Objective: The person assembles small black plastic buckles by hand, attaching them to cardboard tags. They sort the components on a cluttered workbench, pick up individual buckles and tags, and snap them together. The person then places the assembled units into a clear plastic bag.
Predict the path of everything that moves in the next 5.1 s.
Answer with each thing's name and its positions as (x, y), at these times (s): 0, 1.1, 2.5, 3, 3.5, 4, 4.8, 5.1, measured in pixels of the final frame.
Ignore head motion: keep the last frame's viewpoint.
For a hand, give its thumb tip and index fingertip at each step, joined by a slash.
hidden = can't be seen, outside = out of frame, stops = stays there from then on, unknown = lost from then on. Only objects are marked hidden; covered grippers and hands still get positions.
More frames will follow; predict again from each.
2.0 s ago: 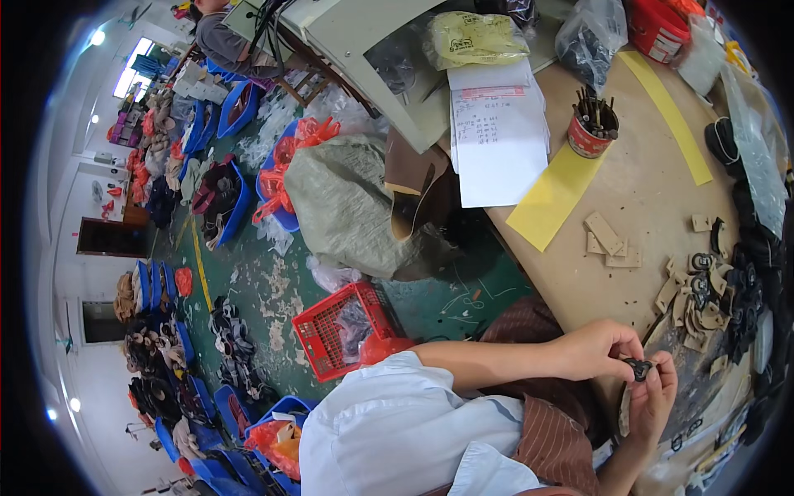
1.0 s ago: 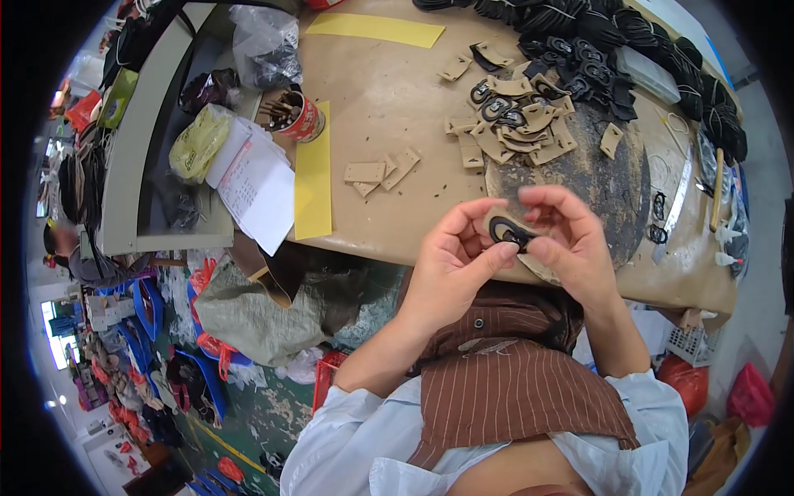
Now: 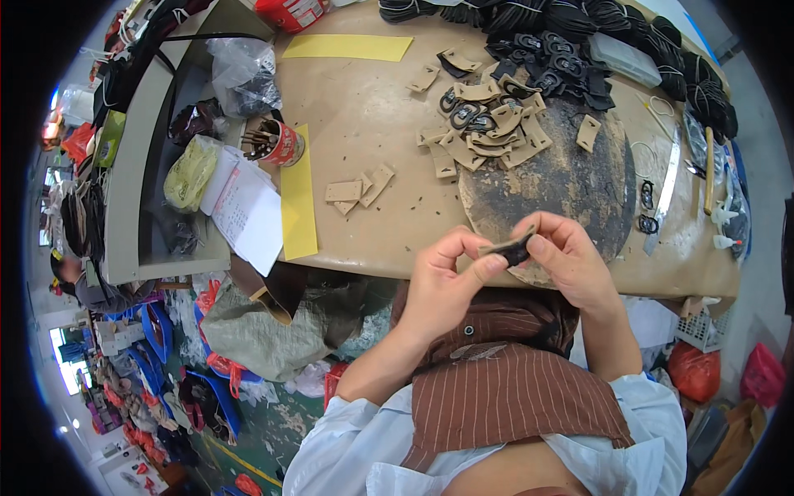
black plastic buckle: (511, 252) (497, 129) stops
tan cardboard tag: (507, 242) (497, 137) stops
black plastic buckle: (648, 195) (646, 201) (502, 295) (500, 290) (523, 281) (545, 271) (520, 258) (524, 263)
tan cardboard tag: (344, 191) (344, 191) (344, 191) (344, 191) (332, 185) (505, 215) (513, 235) (521, 246)
left hand: (499, 260)/(491, 260) (499, 156)/(479, 123) (495, 288)/(487, 231) (453, 259)/(455, 219) (332, 194)/(336, 174) (495, 210)/(510, 204) (507, 248)/(518, 233) (510, 262)/(525, 252)
right hand: (527, 241)/(521, 242) (645, 189)/(648, 178) (515, 311)/(495, 277) (518, 298)/(517, 285) (537, 285)/(534, 258) (557, 277)/(570, 258) (531, 255)/(533, 242) (532, 267)/(537, 249)

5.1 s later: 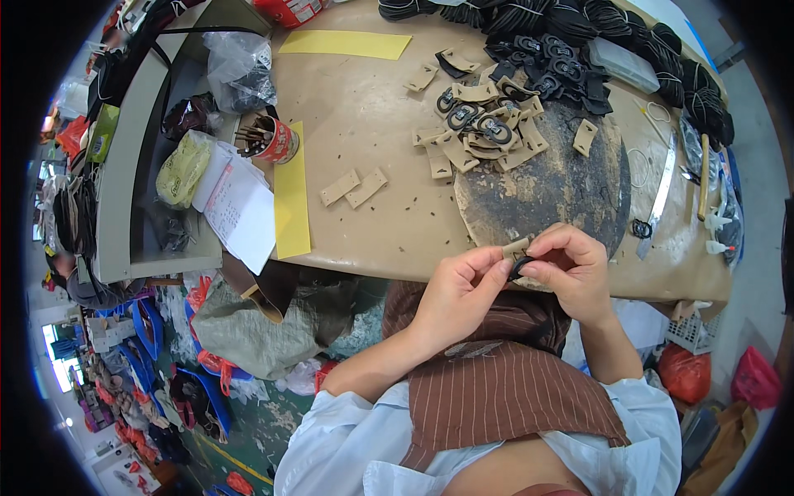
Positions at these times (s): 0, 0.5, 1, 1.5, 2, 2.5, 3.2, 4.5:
black plastic buckle: (519, 267) (517, 273) (520, 264) (510, 253) (505, 251) (500, 261) (540, 281) (535, 261)
tan cardboard tag: (516, 249) (519, 258) (526, 246) (506, 236) (495, 238) (487, 236) (499, 231) (532, 258)
left hand: (505, 265)/(519, 255) (508, 263)/(516, 270) (514, 261)/(524, 253) (491, 241)/(510, 244) (497, 247)/(496, 249) (491, 239)/(489, 240) (503, 236)/(495, 204) (528, 277)/(530, 260)
right hand: (527, 270)/(531, 253) (522, 279)/(515, 248) (532, 258)/(521, 231) (518, 243)/(511, 226) (510, 257)/(507, 236) (508, 265)/(505, 247) (552, 286)/(551, 268) (538, 262)/(538, 236)

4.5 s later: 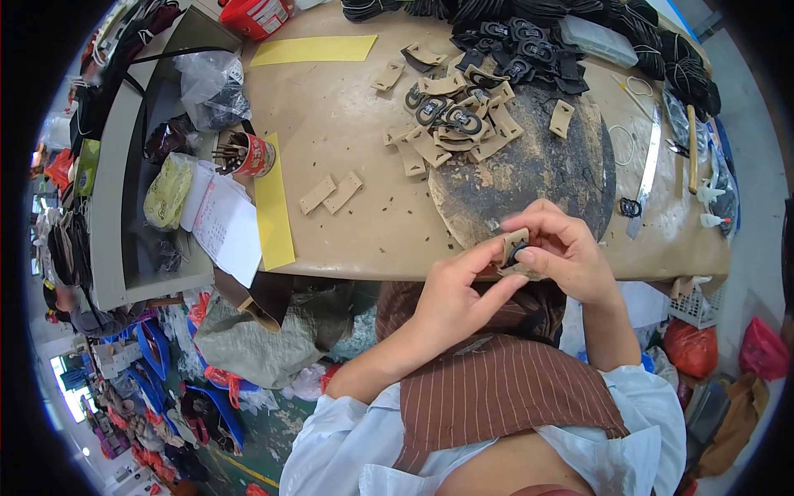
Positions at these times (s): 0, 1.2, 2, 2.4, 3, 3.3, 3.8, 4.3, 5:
black plastic buckle: (517, 252) (497, 230) (453, 143) stops
tan cardboard tag: (514, 248) (496, 221) (445, 146) (445, 146) (445, 146) (445, 146) hidden hidden hidden
black plastic buckle: (630, 207) (630, 207) (620, 203) (506, 262) (478, 240) (493, 301) (484, 284) (505, 289) (514, 243)
tan cardboard tag: (318, 193) (318, 193) (318, 193) (318, 193) (318, 193) (318, 193) (318, 193) (399, 220) (511, 226)
left hand: (511, 269)/(512, 251) (481, 227)/(488, 221) (517, 217)/(506, 172) (503, 258)/(516, 254) (479, 249)/(465, 214) (488, 299)/(476, 223) (407, 234)/(403, 202) (402, 207)/(405, 188) (493, 250)/(498, 217)
right hand: (520, 252)/(518, 225) (517, 221)/(511, 219) (626, 204)/(627, 192) (522, 279)/(514, 251) (488, 285)/(493, 257) (509, 310)/(487, 283) (504, 294)/(502, 278) (520, 297)/(524, 274) (522, 254)/(530, 240)

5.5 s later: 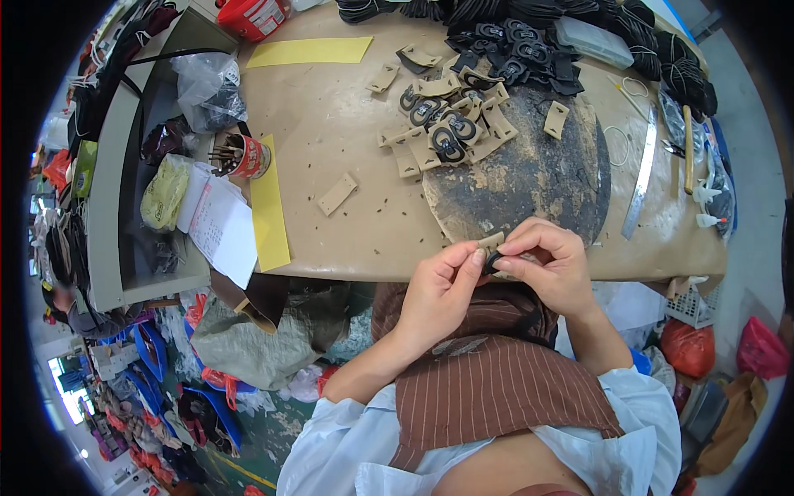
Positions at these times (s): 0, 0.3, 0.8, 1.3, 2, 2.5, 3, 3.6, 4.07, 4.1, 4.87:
black plastic buckle: (491, 259) (494, 262) (498, 246) (502, 229) (473, 246) (486, 247) (531, 194) hidden hidden hidden hidden
tan cardboard tag: (491, 242) (495, 249) (481, 255) (498, 222) (476, 232) (487, 235) (526, 188) (534, 141) stops
left hand: (480, 252)/(495, 250) (488, 269)/(495, 249) (475, 261)/(475, 230) (486, 234)/(482, 220) (456, 251)/(456, 244) (467, 256)/(465, 248) (512, 200)/(512, 189) outside unknown
right hand: (502, 266)/(505, 253) (502, 262)/(503, 241) (493, 266)/(487, 246) (522, 229)/(516, 214) (494, 236)/(486, 234) (510, 237)/(499, 229) (548, 195)/(542, 194) (545, 154)/(545, 133) (550, 140)/(548, 131) stops

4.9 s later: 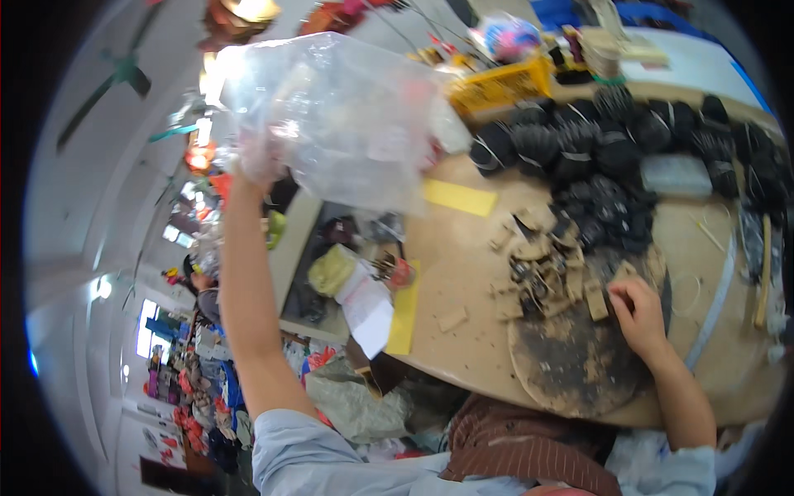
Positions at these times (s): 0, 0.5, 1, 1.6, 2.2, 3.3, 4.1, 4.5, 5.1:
tan cardboard tag: (595, 301) (588, 310) (582, 313) hidden hidden hidden hidden hidden hidden
clear plastic bag: (341, 118) (447, 183) (469, 218) stops
tan tag with buckle: (624, 273) (604, 299) (606, 310) hidden hidden hidden hidden hidden hidden
bunch of tan tags with buckles: (540, 275) (540, 275) (540, 275) (562, 319) (583, 323) (562, 312) (556, 317) (593, 335) (561, 331)
left hand: (262, 126)/(254, 123) (433, 206)/(426, 185) (502, 311)/(497, 290) (566, 363)/(572, 334) (570, 374)/(578, 345) (558, 365)/(561, 351) (579, 389)/(578, 352) (586, 400)/(601, 393) (543, 365)/(544, 342)
right hand: (617, 297)/(616, 290) (592, 334)/(590, 292) (574, 221)/(571, 212) (588, 320)/(585, 314) (642, 339)/(648, 316) (639, 343)/(635, 306) (587, 345)/(591, 309) (611, 389)/(611, 349) (590, 367)/(590, 323)

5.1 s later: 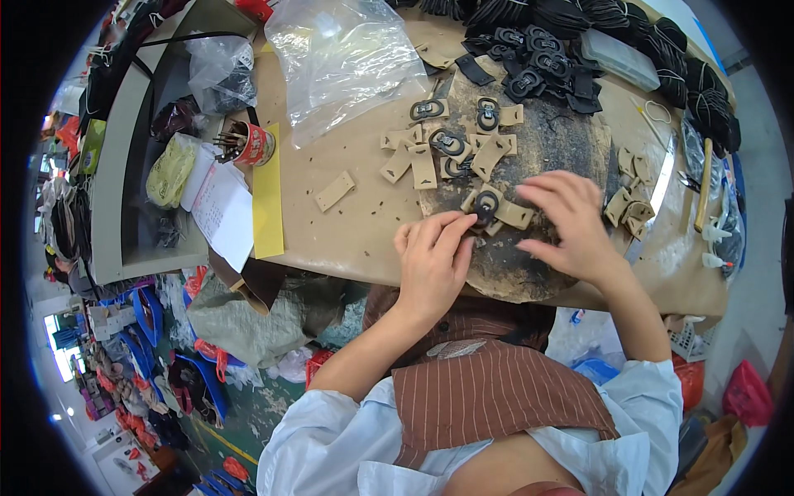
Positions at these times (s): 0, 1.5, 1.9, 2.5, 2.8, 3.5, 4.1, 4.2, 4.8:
bunch of tan tags with buckles: (496, 198) (494, 168) (560, 208) (570, 207) (548, 203) stops
tan and black tag: (434, 57) (434, 57) (434, 57) (434, 57) (434, 57) (434, 57) (428, 52) (430, 58) (412, 90)
tan cardboard tag: (397, 164) (397, 164) (397, 164) (397, 164) (397, 164) (397, 164) (387, 159) (357, 165) (365, 164)
left hand: (465, 243)/(467, 213) (456, 200)/(465, 157) (535, 223)/(541, 178) (534, 220)/(547, 184) (405, 154)/(383, 120) (486, 150)/(489, 130) (389, 190)/(388, 166) (360, 195)/(357, 176) (368, 190)/(364, 176)
right hand: (532, 244)/(532, 189) (523, 188)/(515, 147) (578, 187)/(559, 166) (567, 149)/(554, 137) (510, 137)/(485, 99) (531, 165)/(525, 148) (444, 67)/(428, 42) (448, 67)/(431, 46) (432, 100)/(419, 92)

